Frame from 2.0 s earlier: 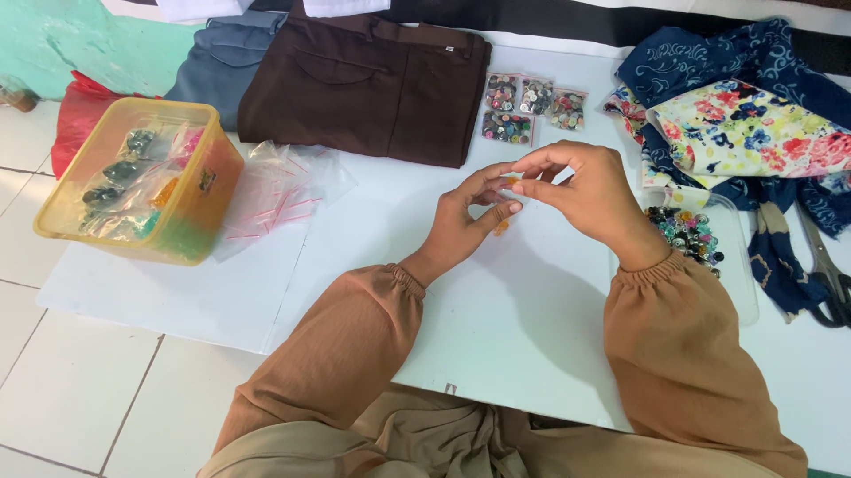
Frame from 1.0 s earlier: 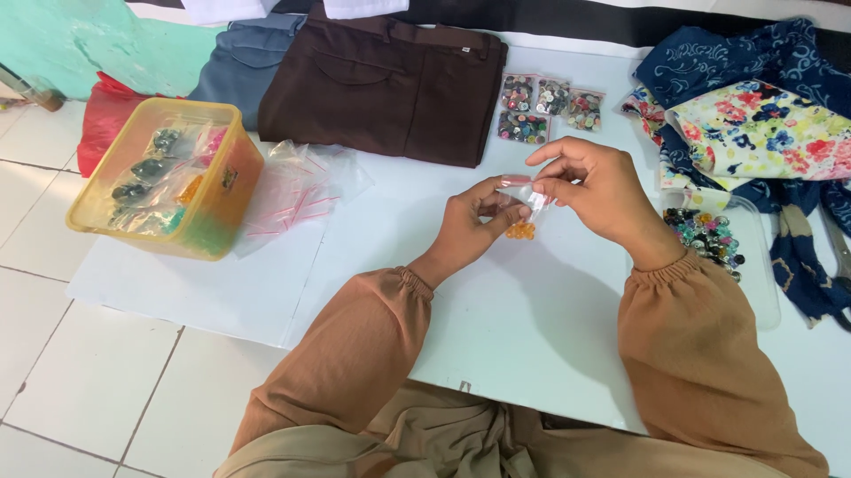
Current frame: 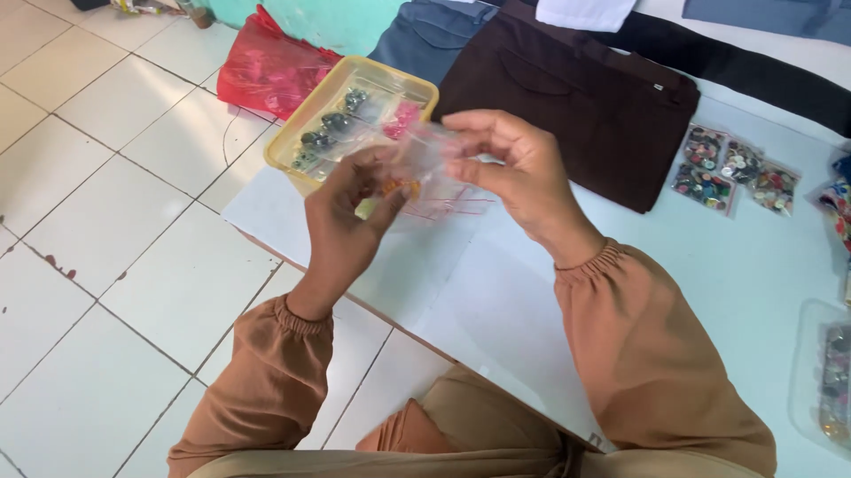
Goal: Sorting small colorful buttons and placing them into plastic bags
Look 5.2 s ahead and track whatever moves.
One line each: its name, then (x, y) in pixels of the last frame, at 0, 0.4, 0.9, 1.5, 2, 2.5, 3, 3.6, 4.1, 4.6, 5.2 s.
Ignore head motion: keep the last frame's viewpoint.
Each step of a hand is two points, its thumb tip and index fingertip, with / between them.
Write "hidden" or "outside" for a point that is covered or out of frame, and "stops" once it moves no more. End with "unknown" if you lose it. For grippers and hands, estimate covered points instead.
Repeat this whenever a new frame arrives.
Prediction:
small zip bag of orange buttons: (412, 167) (374, 139) (376, 164) (375, 155) (374, 147) stops
pink button: hidden hidden hidden hidden hidden hidden hidden hidden hidden outside (740, 314)
pink button: hidden hidden hidden hidden hidden hidden hidden hidden hidden outside (739, 319)
left hand: (409, 192)/(390, 151) (323, 130)/(291, 94) (356, 161)/(356, 158) (442, 142)/(452, 116) (817, 322)/(840, 307) (839, 344)/(845, 357) outside (835, 375)/(843, 387) outside outside (739, 316)/(747, 311)
right hand: (444, 168)/(448, 120) (362, 106)/(353, 109) (374, 143)/(376, 151) (564, 185)/(556, 166) outside outside outside outside outside (850, 356)/outside (752, 323)/(760, 325)

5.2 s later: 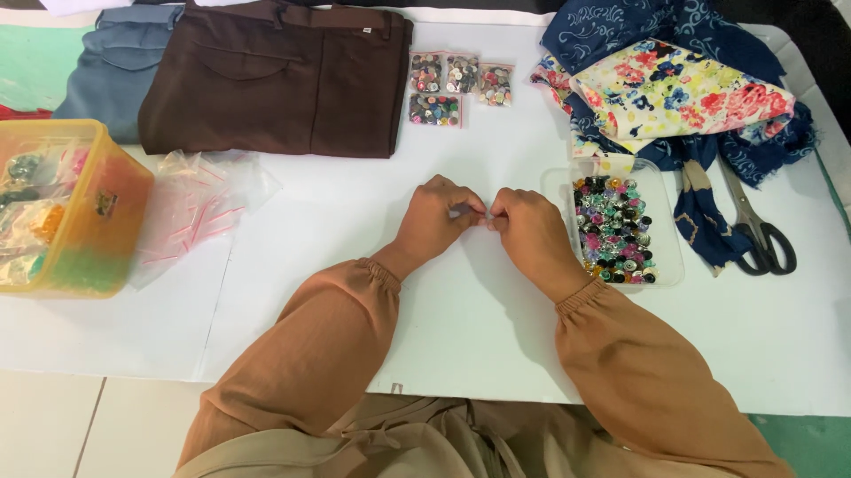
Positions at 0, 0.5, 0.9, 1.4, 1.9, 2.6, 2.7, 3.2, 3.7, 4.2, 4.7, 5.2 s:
pink button: hidden hidden hidden hidden hidden (529, 215) (508, 220) (499, 216) (496, 212) stops
left hand: (480, 219)/(480, 212) (482, 212)/(491, 192) (585, 237)/(591, 232) (582, 226)/(586, 228) (592, 222)/(592, 226) (476, 210)/(475, 205) (467, 214)/(469, 208) (480, 224)/(483, 208) (527, 212)/(536, 198) (576, 213)/(587, 221) (597, 208)/(598, 212) (603, 208)/(603, 211)
right hand: (499, 218)/(500, 218) (518, 214)/(515, 204) (604, 238)/(600, 245) (608, 235)/(608, 228) (612, 235)/(612, 230) (533, 224)/(530, 214) (515, 230)/(511, 225) (508, 223)/(498, 215) (643, 191)/(640, 180) (628, 237)/(623, 235) (621, 234)/(624, 228) (621, 231)/(619, 228)

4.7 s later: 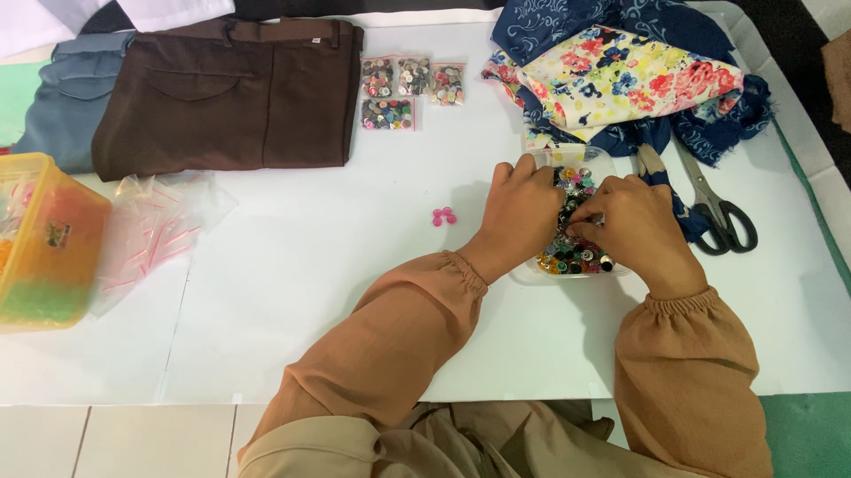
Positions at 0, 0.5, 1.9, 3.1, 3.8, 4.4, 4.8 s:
pink button: hidden hidden hidden hidden (484, 217) (443, 242) (438, 242)
pink button: hidden hidden hidden hidden (532, 209) (453, 238) (449, 239)
left hand: (546, 204)/(549, 208) (552, 203)/(553, 207) (430, 220)/(436, 205) (570, 235)/(575, 240) (481, 223)/(477, 216) (434, 249)/(431, 242) (417, 251)/(415, 233)
right hand: (573, 228)/(577, 222) (574, 225)/(573, 222) (547, 190)/(542, 190) (605, 238)/(595, 241) (539, 213)/(536, 214) (454, 240)/(452, 242) (441, 240)/(439, 242)

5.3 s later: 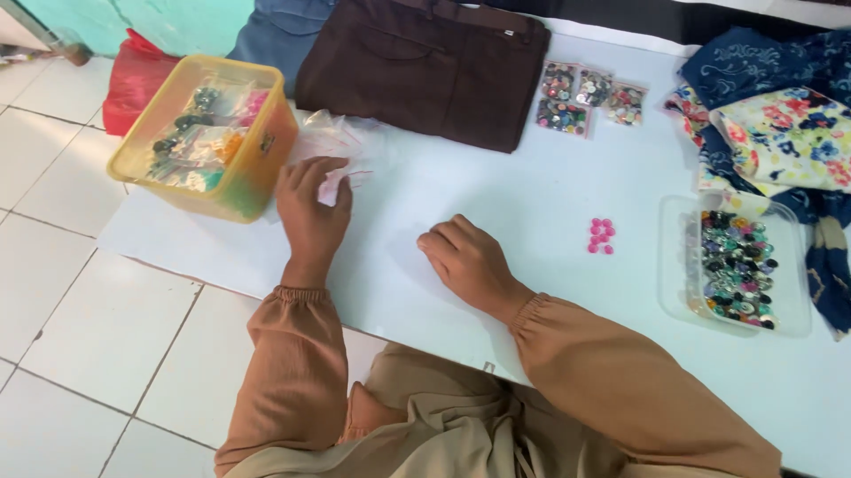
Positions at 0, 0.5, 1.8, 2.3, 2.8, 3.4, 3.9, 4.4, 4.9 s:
small clear zip bag with red seal: hidden (288, 186) (490, 168) (573, 173) (569, 189) (561, 182) stops
pink button: (596, 222) (596, 222) (596, 222) (596, 222) (596, 222) (596, 222) (595, 222) (591, 173) hidden
left hand: (342, 180)/(347, 163) (295, 210)/(284, 182) (489, 173)/(491, 163) (581, 171)/(571, 172) (589, 203)/(586, 163) stops
right hand: (424, 243)/(425, 247) (306, 192)/(303, 191) (509, 156)/(503, 155) (593, 171)/(595, 161) (588, 194)/(578, 191) (626, 204)/(611, 200) (611, 219)/(594, 219) (604, 183)/(597, 165) (624, 238)/(607, 233)

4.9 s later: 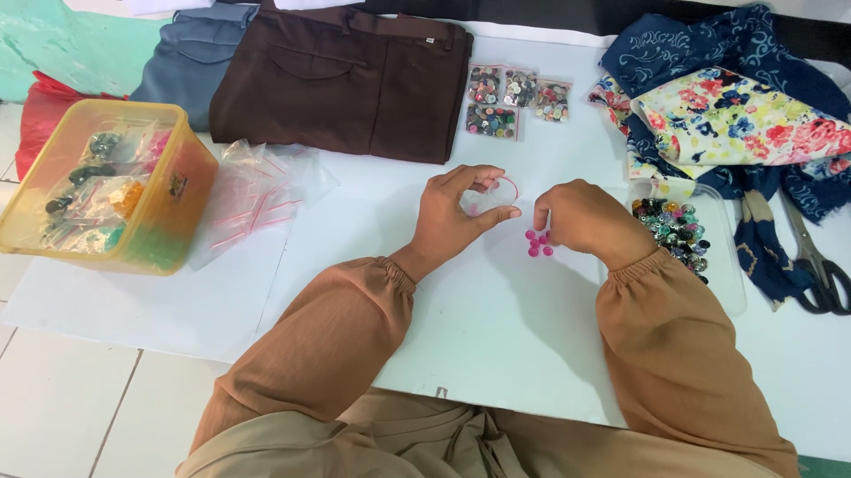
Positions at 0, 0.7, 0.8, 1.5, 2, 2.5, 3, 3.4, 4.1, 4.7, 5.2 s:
small clear zip bag with red seal: (488, 197) (489, 197) (489, 196) (491, 200) (491, 201) (491, 201) (490, 200) (489, 198) (478, 196) (400, 223) (195, 188)
pink button: (544, 239) (544, 239) (544, 239) (544, 239) (537, 213) (530, 183) hidden hidden hidden hidden hidden
left hand: (514, 212)/(502, 174) (514, 211)/(502, 175) (513, 211)/(502, 175) (516, 215)/(506, 177) (514, 216)/(504, 180) (515, 217)/(505, 180) (513, 213)/(503, 176) (512, 210)/(500, 174) (503, 210)/(489, 163) (428, 226)/(414, 196) (179, 187)/(179, 195)
right hand: (559, 238)/(542, 235) (532, 231)/(526, 234) (531, 227)/(526, 229) (548, 204)/(540, 205) (542, 248)/(528, 248) (528, 189)/(527, 179) (550, 219)/(541, 216) (534, 260)/(523, 255) (522, 189)/(505, 173) (418, 206)/(416, 201) (217, 200)/(220, 148)

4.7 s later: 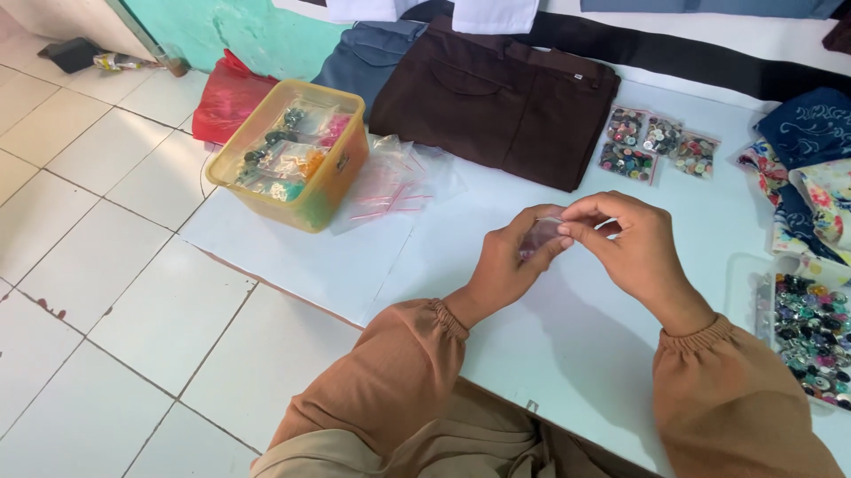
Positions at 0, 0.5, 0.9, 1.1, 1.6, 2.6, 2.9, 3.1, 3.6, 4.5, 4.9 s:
small clear zip bag with red seal: (543, 235) (381, 165) (330, 118) (328, 132) hidden hidden hidden hidden hidden hidden hidden
left hand: (570, 244)/(564, 213) (372, 161)/(367, 168) (285, 94)/(265, 83) (306, 132)/(303, 120) (386, 105)/(391, 84) (789, 315)/(786, 314) (789, 321)/(792, 318) (793, 315)/(808, 309) (800, 298)/(835, 289) (660, 278)/(683, 261) (688, 283)/(711, 262)
right hand: (564, 224)/(564, 218) (396, 179)/(408, 137) (336, 97)/(332, 89) (340, 117)/(345, 119) (415, 171)/(411, 155) (845, 327)/outside outside (848, 307)/outside (820, 308)/(833, 302) (684, 280)/(683, 281) (752, 286)/(747, 273)

